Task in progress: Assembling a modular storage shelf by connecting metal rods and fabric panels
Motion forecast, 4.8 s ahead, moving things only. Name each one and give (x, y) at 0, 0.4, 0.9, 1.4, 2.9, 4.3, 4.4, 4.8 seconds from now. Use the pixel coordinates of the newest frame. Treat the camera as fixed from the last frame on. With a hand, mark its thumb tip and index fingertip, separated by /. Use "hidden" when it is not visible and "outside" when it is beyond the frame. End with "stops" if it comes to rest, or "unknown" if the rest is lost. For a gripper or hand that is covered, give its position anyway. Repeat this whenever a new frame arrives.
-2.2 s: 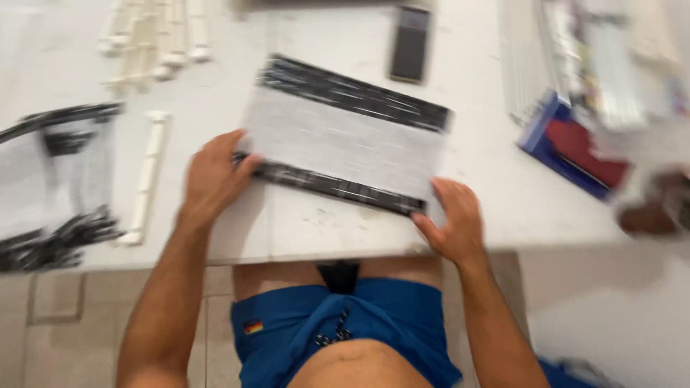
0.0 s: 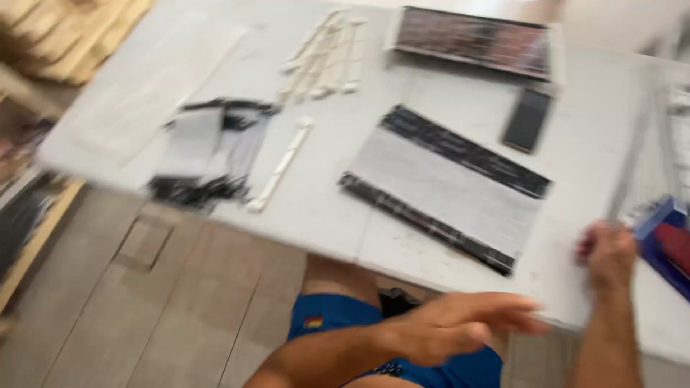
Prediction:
black grid-patterned fabric panel with grey backing: (442, 194) (442, 194) (433, 185) (430, 185) (428, 189) (425, 186) stops
metal rod: hidden (625, 214) (584, 290) (568, 366) (432, 233) (422, 231) stops
metal rod: hidden (643, 198) (633, 304) (618, 382) (514, 268) (543, 245) stops
left hand: (479, 333)/(537, 306) (478, 271)/(484, 255) (492, 272)/(492, 255) (477, 266)/(481, 253) (477, 260)/(470, 256) (444, 224)/(428, 229) stops
right hand: (595, 226)/(596, 231) (607, 220)/(597, 214) (635, 351)/(628, 355) outside (519, 286)/(517, 281) (552, 254)/(550, 245) stops

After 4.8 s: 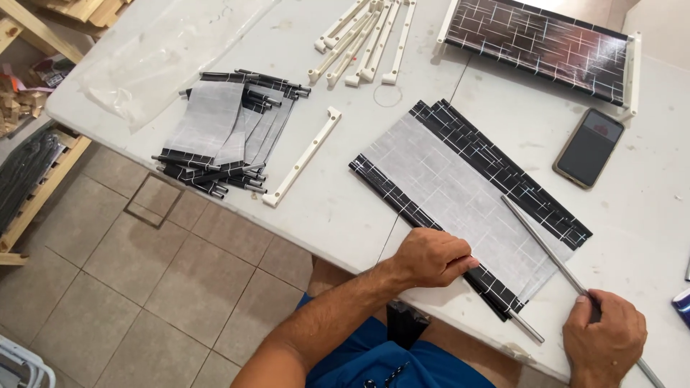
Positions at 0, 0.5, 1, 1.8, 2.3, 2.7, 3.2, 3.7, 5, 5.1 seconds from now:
metal rod: (583, 289) (586, 295) (584, 299) (587, 311) (594, 319) stops
left hand: (478, 260)/(457, 260) (355, 214)/(374, 240) (261, 232)/(346, 184) (218, 273)/(313, 192) (195, 289)/(283, 214) (184, 304)/(272, 220) (191, 306)/(278, 221) (190, 279)/(272, 178) (419, 287)/(416, 230) (459, 287)/(475, 264)
right hand: (590, 301)/(591, 295) (590, 302)/(591, 295) (587, 303)/(589, 297) (583, 305)/(615, 299) outside outside outside outside (658, 311)/outside (590, 285)/(609, 270)

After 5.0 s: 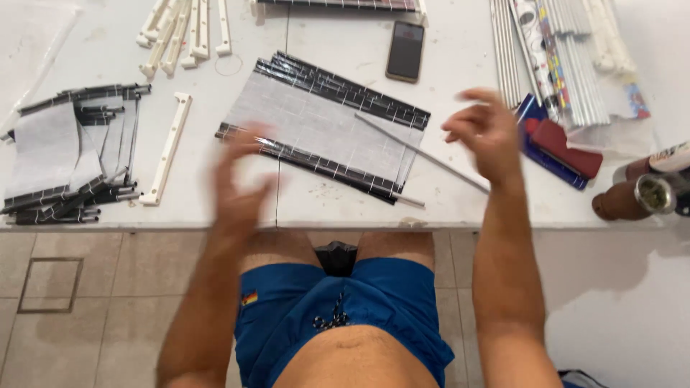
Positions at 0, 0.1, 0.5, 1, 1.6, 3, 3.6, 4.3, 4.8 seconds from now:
black grid-patterned fabric panel with grey backing: (320, 129) (320, 129) (318, 128) (313, 143) (315, 139) (290, 140) (319, 144) (330, 151) (325, 144)
metal rod: (323, 169) (323, 169) (320, 170) (308, 179) (314, 181) stops
metal rod: (437, 162) (437, 162) (480, 162) (509, 225) (499, 220) (418, 133) (345, 109) (353, 114) (353, 113)
left hand: (286, 188)/(258, 140) (338, 187)/(338, 161) (348, 189)/(347, 185) (399, 148)/(407, 144) (400, 150)/(406, 150) (379, 126)/(377, 123) (402, 134)/(400, 134) (348, 132)/(352, 119) (236, 55)/(223, 33)
right hand: (458, 130)/(471, 97) (433, 144)/(440, 128) (477, 167)/(481, 161) (507, 223)/(506, 219) (496, 218)/(496, 214) (461, 150)/(468, 148) (424, 148)/(416, 113) (429, 147)/(433, 133) (433, 148)/(437, 136)

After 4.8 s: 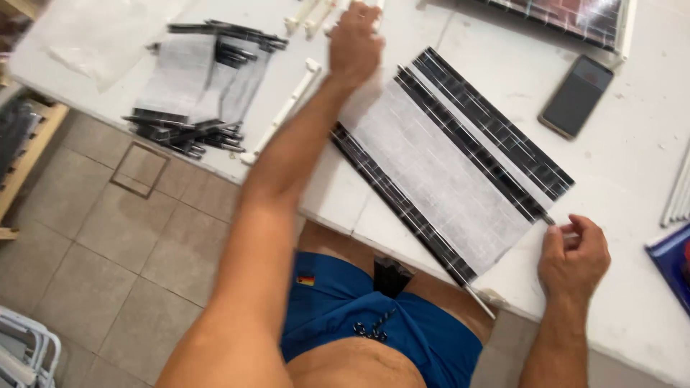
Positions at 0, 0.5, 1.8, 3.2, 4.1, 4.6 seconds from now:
black grid-patterned fabric panel with grey backing: (437, 178) (437, 178) (414, 168) (387, 167) (400, 174) (402, 174)
metal rod: (477, 147) (477, 147) (471, 143) (450, 143) (463, 145) (470, 150)
white plastic side bracket: (284, 110) (292, 113) (590, 329) (568, 242) (551, 246) (540, 257)
left hand: (379, 40)/(376, 13) (277, 141)/(274, 132) (508, 185)/(520, 170) (491, 175)/(493, 167) (521, 172)/(518, 171) (521, 175)/(516, 178)
right hand: (558, 228)/(570, 216) (564, 228)/(580, 219) (592, 317)/(616, 287) (570, 216)/(576, 209) (576, 214)/(599, 186) (569, 214)/(580, 182)

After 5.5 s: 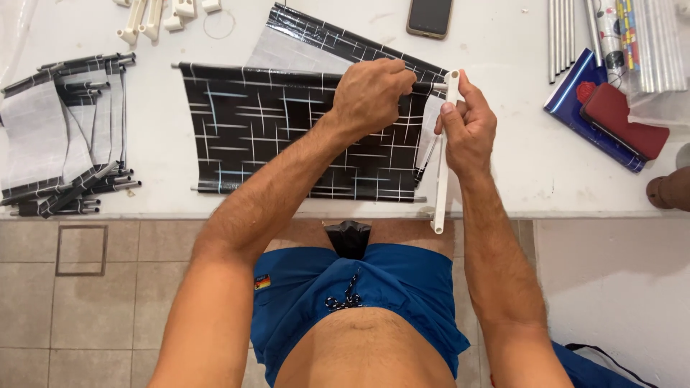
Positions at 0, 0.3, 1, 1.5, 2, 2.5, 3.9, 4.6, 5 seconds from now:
black grid-patterned fabric panel with grey backing: (304, 131) (310, 131) (317, 129) (308, 138) (309, 139) (324, 107) (367, 112) (312, 131) (312, 131)
metal rod: (308, 194) (308, 194) (308, 181) (306, 188) (301, 185) (280, 159) (377, 22) (317, 82) (317, 82)
metal rod: (308, 75) (317, 76) (319, 91) (319, 91) (315, 99) (350, 38) (385, 184) (312, 185) (312, 185)
white plastic side bracket: (445, 151) (442, 147) (444, 142) (432, 150) (434, 137) (462, 137) (216, 169) hidden hidden
white plastic side bracket: (211, 4) hidden hidden hidden hidden hidden hidden outside outside
left hand: (393, 86)/(401, 93) (400, 79)/(396, 90) (406, 205)/(409, 192) (420, 201)/(419, 187) (415, 196)/(417, 189) (361, 207)/(361, 201) (269, 58)/(277, 48) (230, 15)/outside (212, 30)/(202, 34)
right hand: (446, 105)/(458, 72) (438, 102)/(456, 69) (437, 182)/(445, 150) (431, 177)/(428, 152) (429, 173)/(431, 147) (435, 191)/(447, 152) (373, 202)/(373, 194) (445, 200)/(440, 190) (444, 185)/(441, 176)

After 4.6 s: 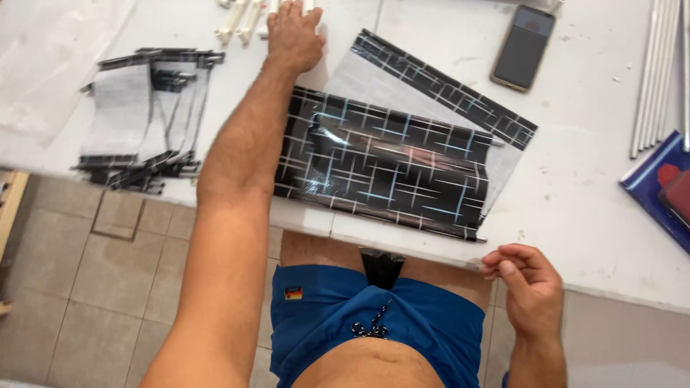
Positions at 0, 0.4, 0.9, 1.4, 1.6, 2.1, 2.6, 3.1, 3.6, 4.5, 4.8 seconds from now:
metal rod: (369, 213) (369, 213) (369, 213) (369, 213) (369, 213) (369, 213) (369, 213) (369, 213) (369, 213) (355, 219) (363, 218)
white plastic side bracket: hidden hidden (273, 144) (273, 144) (273, 144) (273, 144) (273, 144) (273, 144) (272, 140) (275, 167) (275, 167)
white plastic side bracket: (309, 5) (296, 22) (562, 237) (534, 244) (526, 250) (529, 239) (523, 249) (503, 216) (501, 218) (493, 208) (498, 214)
left hand: (319, 35)/(316, 17) (308, 54)/(299, 56) (465, 286)/(452, 283) (545, 358)/(546, 326) (538, 356)/(554, 312) outside/(617, 387) (498, 170)/(505, 152) (462, 142)/(462, 138) (474, 144)/(463, 148) (449, 268)/(457, 253) (456, 262)/(459, 254)
right hand: (503, 262)/(499, 250) (508, 249)/(506, 238) (603, 210)/(591, 177) (575, 207)/(596, 188) (561, 213)/(581, 193) (564, 207)/(582, 187) (557, 201)/(569, 179) (527, 163)/(527, 144) (516, 169)/(521, 147) (482, 250)/(498, 244) (494, 252)/(509, 225)

